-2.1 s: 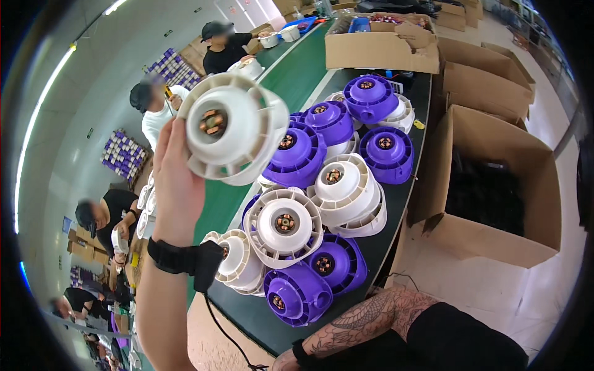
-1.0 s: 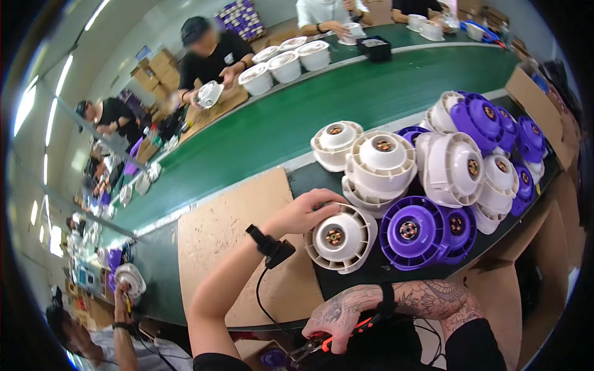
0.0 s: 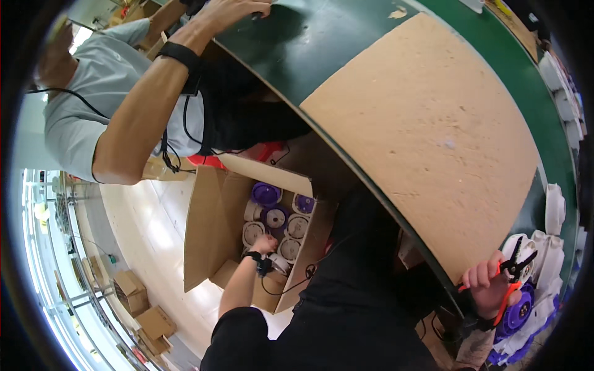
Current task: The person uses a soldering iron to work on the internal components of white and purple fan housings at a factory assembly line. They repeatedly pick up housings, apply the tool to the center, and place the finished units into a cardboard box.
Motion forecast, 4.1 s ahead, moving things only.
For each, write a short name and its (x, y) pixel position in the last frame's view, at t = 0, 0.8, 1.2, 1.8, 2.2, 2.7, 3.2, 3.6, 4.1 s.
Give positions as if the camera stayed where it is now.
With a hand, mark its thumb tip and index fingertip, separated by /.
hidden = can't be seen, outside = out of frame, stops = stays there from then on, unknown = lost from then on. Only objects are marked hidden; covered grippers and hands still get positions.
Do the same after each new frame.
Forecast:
white fan housing: (253, 233) (253, 233) (255, 232) (270, 217) (409, 234) (542, 174) (535, 186) (536, 196) (535, 197)
orange and black pliers: (509, 274) (511, 258) (508, 259) (497, 256) (502, 286) (519, 273) (503, 267) (505, 270) (498, 264)
left hand: (276, 240)/(278, 244) (279, 248)/(269, 241) (269, 242)/(268, 235) (252, 216)/(262, 207) (358, 158)/(374, 156) (547, 128)/(543, 130) (544, 144)/(535, 148) (548, 162)/(541, 161) (549, 169)/(541, 167)
right hand: (508, 300)/(494, 271) (519, 258)/(502, 255) (520, 259)/(500, 257) (506, 263)/(481, 256) (490, 313)/(485, 282) (517, 280)/(509, 273) (504, 279)/(491, 265) (509, 274)/(493, 269) (506, 266)/(483, 261)

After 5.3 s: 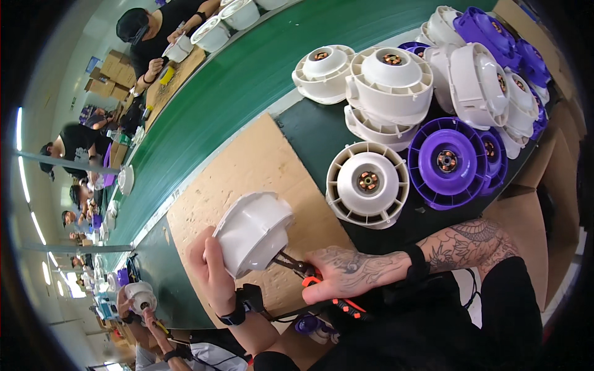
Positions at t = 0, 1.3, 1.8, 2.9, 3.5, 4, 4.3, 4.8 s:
white fan housing: (253, 234) (268, 231) (262, 238) (249, 150) (309, 130) stops
white fan housing: (339, 360) (339, 360) (339, 360) (339, 360) (339, 360) (339, 360) (339, 360) (372, 329)
orange and black pliers: (316, 279) (314, 269) (314, 276) (314, 293) (316, 305) (332, 292) (336, 273) (307, 188)
left hand: (208, 238)/(221, 246) (230, 195)/(233, 216) (219, 217)/(221, 236) (192, 136)/(204, 133) (251, 102)/(258, 109) (228, 268)/(239, 274) (325, 338)/(329, 336) (374, 328)/(380, 327)
right hand: (305, 293)/(314, 281) (305, 287)/(328, 281) (311, 297)/(326, 284) (319, 317)/(320, 298) (325, 324)/(318, 300) (335, 316)/(327, 291) (347, 296)/(340, 274) (306, 204)/(289, 170)

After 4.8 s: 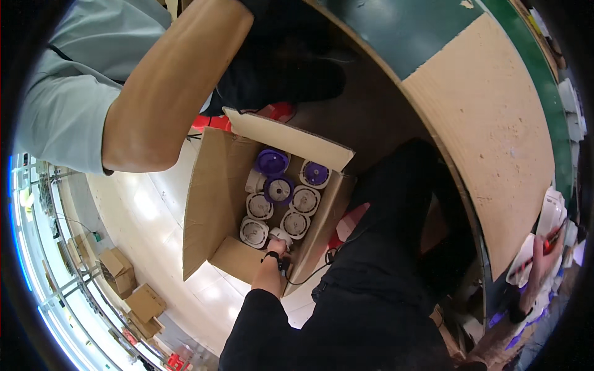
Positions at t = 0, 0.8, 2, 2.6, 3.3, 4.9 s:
white fan housing: (281, 238) (278, 239) (423, 242) (567, 221) (564, 231) (570, 244)
orange and black pliers: (551, 241) (554, 226) (525, 265) (530, 263) (526, 261) (532, 271)
left hand: (282, 240)/(284, 244) (271, 229)/(266, 226) (369, 228)/(387, 192) (575, 162)/(565, 157) (572, 185)/(564, 173) (564, 222)/(578, 188)
right hand: (542, 235)/(554, 222) (549, 205)/(559, 200) (514, 289)/(519, 255) (528, 273)/(522, 268) (528, 264)/(518, 270) (535, 273)/(524, 278)

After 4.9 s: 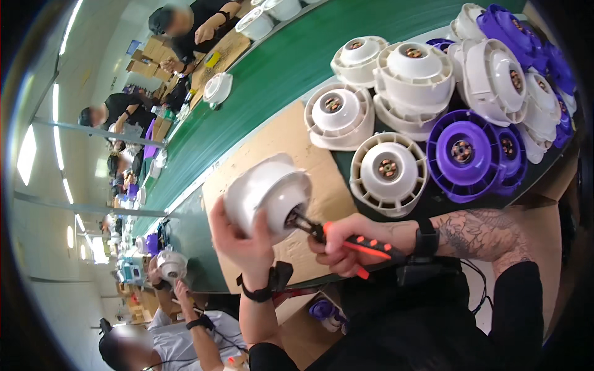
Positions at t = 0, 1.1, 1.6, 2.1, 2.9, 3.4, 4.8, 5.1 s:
white fan housing: (268, 198) (282, 203) (272, 214) (278, 203) (283, 201) (284, 199) (270, 183) (274, 204)
left hand: (262, 209)/(227, 195) (280, 233)/(238, 216) (272, 242)/(250, 234) (265, 217)/(242, 200) (283, 210)/(258, 187) (285, 208)/(259, 186) (258, 203)/(229, 193) (253, 202)/(236, 188)
right hand: (327, 244)/(342, 250) (320, 254)/(333, 253) (321, 255)/(330, 250) (330, 256)/(337, 247) (324, 254)/(336, 255) (324, 253)/(341, 247) (320, 232)/(334, 246) (313, 253)/(333, 261)

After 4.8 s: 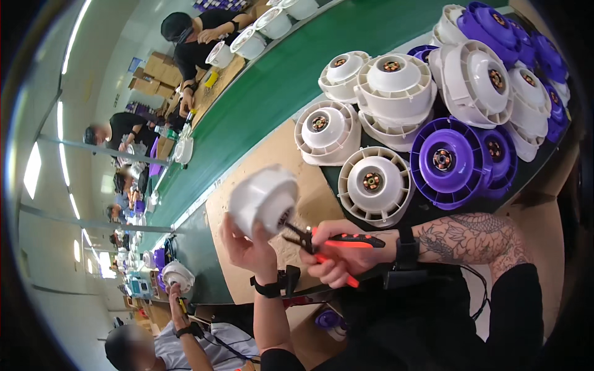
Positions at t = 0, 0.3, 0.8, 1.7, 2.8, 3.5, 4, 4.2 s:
white fan housing: (265, 201) (268, 221) (273, 225) (277, 223) (271, 219) (275, 218) (266, 217) (263, 216)
orange and black pliers: (323, 244) (318, 257) (320, 255) (324, 257) (326, 252) (329, 252) (322, 246) (319, 250)
left hand: (254, 220)/(227, 212) (249, 219)/(234, 206) (261, 220)/(245, 204) (269, 220)/(251, 201) (262, 233)/(243, 224) (266, 227)/(239, 212) unknown
right hand: (309, 245)/(323, 258) (304, 265)/(324, 272) (306, 262)/(325, 270) (305, 265)/(328, 265) (310, 258)/(322, 267) (312, 256)/(324, 272) (310, 253)/(326, 259) (308, 258)/(324, 261)

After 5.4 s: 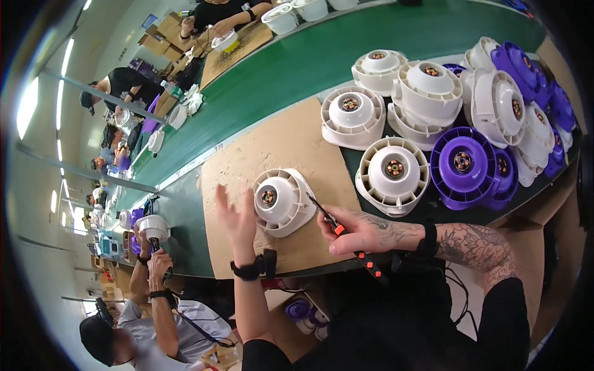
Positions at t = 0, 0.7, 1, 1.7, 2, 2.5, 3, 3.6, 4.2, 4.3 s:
white fan housing: (282, 201) (282, 201) (282, 201) (299, 193) (314, 185) (271, 174) (260, 177) (262, 174) (265, 177) (267, 177)
orange and black pliers: (339, 230) (336, 216) (352, 212) (333, 209) (328, 213) (325, 221) stops
left hand: (245, 194)/(227, 186) (364, 248)/(323, 205) (373, 248)/(332, 205) (292, 209)/(280, 191) (296, 205)/(280, 182) (270, 210)/(233, 177) (264, 217)/(224, 188) (267, 214)/(226, 185) (265, 216)/(230, 185) (263, 217)/(231, 186)
right hand: (327, 249)/(324, 235) (331, 251)/(327, 213) (339, 249)/(343, 225) (334, 243)/(333, 231) (330, 246)/(328, 233) (333, 261)/(326, 245) (332, 266)/(322, 243) (334, 265)/(325, 244) (332, 267)/(331, 250) (332, 266)/(331, 249)

